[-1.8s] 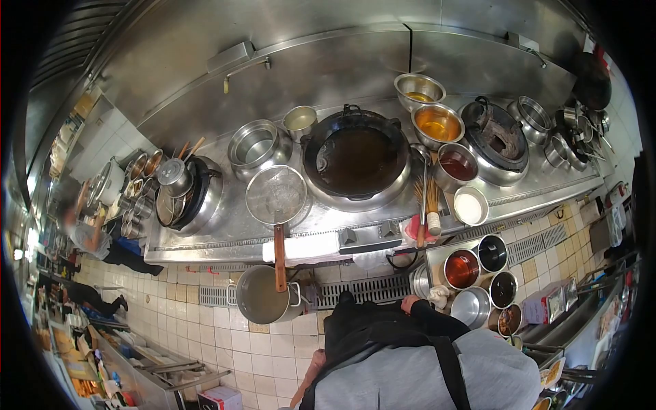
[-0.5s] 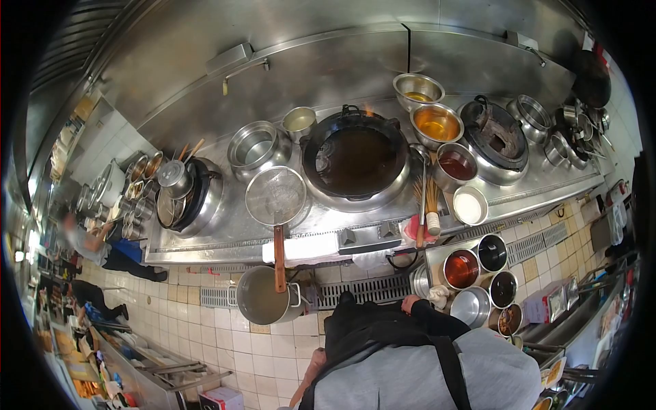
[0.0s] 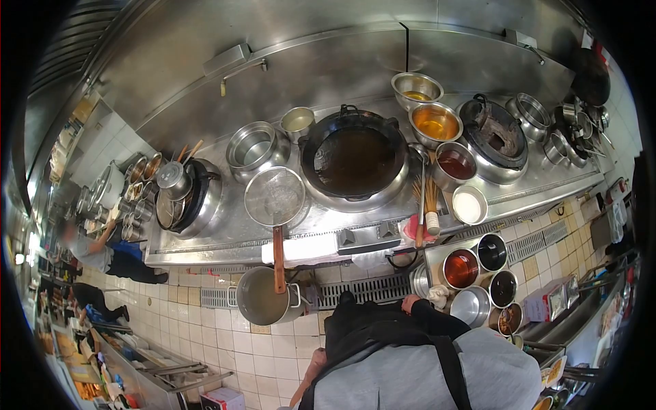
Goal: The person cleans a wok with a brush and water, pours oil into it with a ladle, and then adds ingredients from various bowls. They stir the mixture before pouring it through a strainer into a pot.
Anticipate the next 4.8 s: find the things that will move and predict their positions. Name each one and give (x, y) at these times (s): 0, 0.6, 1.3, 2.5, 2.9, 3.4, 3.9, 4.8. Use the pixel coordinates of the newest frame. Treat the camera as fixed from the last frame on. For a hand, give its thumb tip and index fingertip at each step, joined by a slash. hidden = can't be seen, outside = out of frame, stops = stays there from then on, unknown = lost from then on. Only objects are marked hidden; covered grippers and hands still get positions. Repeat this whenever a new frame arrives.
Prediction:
left hand: (329, 347)/(328, 352) (330, 350)/(329, 351) (327, 351)/(328, 352) (327, 354)/(329, 353) (326, 354)/(328, 353) (326, 355)/(327, 353) (299, 317)/(301, 318) (292, 281)/(293, 285)
right hand: (403, 305)/(404, 308) (402, 306)/(403, 309) (402, 307)/(403, 310) (401, 306)/(403, 310) (401, 306)/(403, 308) (401, 306)/(403, 309) (401, 311)/(401, 314) (388, 304)/(389, 306)

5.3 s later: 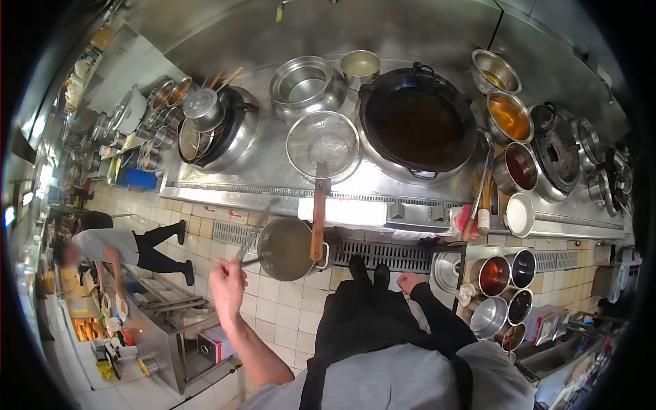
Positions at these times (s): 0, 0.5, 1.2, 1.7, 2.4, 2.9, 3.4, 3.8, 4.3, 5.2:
metal tongs: (247, 251) (358, 189) (337, 199) (348, 201) stops
small steel pot: (204, 109) (204, 109) (204, 109) (204, 109) (204, 109) (204, 109) (204, 109) (202, 101) (218, 114) (200, 112)
left hand: (236, 259)/(237, 271) (332, 214)/(335, 218) (318, 213)/(319, 218) (308, 245)/(316, 247) (172, 140)/(173, 140) (164, 117)/(165, 116) (198, 134)/(203, 136) (200, 118)/(202, 118) (205, 126)/(209, 126) (197, 131)/(207, 129)
right hand: (399, 281)/(400, 284) (401, 283)/(402, 287) (351, 320)/(350, 322) (357, 303)/(355, 306) (290, 297)/(289, 299) (271, 277)/(270, 277) (255, 264)/(256, 268) (258, 269)/(258, 269) (256, 269)/(256, 270) (266, 280)/(265, 282)

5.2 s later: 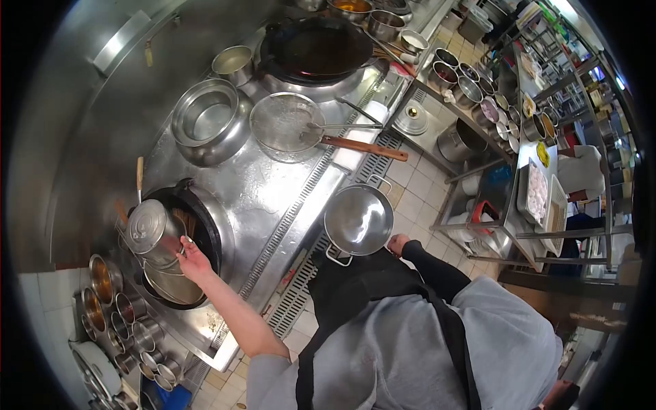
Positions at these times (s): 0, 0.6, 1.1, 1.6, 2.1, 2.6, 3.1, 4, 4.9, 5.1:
metal tongs: (356, 119) (356, 119) (356, 119) (356, 119) (356, 119) (356, 119) (356, 119) (356, 119) (367, 93) (370, 91)
fine mesh strainer with wooden handle: hidden hidden hidden hidden hidden (374, 167) (440, 140) (278, 154) (288, 130) (301, 124)
left hand: (175, 254)/(181, 241) (221, 250)/(225, 241) (379, 261)/(376, 264) (398, 300)/(400, 301) (417, 279)/(417, 279) (420, 256)/(420, 258) (396, 221)/(396, 226) (409, 145)/(410, 146) (384, 107)/(387, 111) (385, 113)/(386, 116)
right hand: (390, 244)/(391, 248) (410, 234)/(408, 237) (422, 204)/(422, 205) (380, 184)/(382, 183) (358, 190)/(362, 191) (394, 167)/(400, 168) (484, 134)/(482, 134) (416, 133)/(399, 121) (394, 80)/(393, 83) (398, 79)/(396, 82)

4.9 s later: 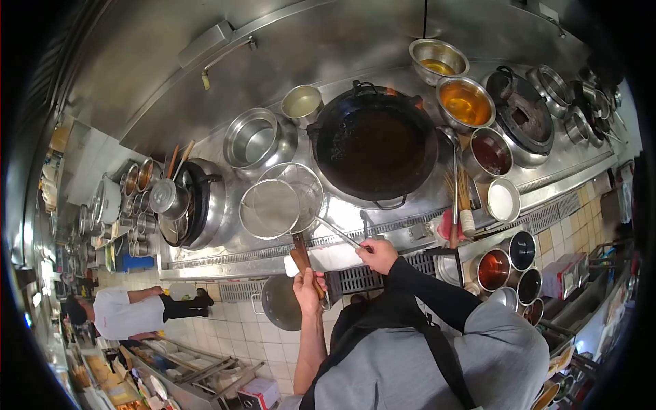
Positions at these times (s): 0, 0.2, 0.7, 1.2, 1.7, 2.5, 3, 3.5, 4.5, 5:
metal tongs: (351, 234) (357, 235) (333, 242) stops
fine mesh strainer with wooden handle: (270, 209) (295, 208) (297, 203) stops
left hand: (310, 270)/(313, 273) (319, 271)/(321, 273) (311, 292)/(303, 282) (279, 306)/(272, 302) (311, 351)/(311, 346) (310, 340)/(309, 339) (308, 342)/(307, 341) (305, 340)/(306, 340) (310, 345)/(310, 344) (311, 344)/(311, 343)
right hand: (359, 252)/(363, 252) (362, 256)/(367, 254) (331, 274)/(336, 265) (384, 301)/(385, 299) (402, 328)/(405, 328) (395, 314)/(396, 311) (397, 318)/(400, 317) stops

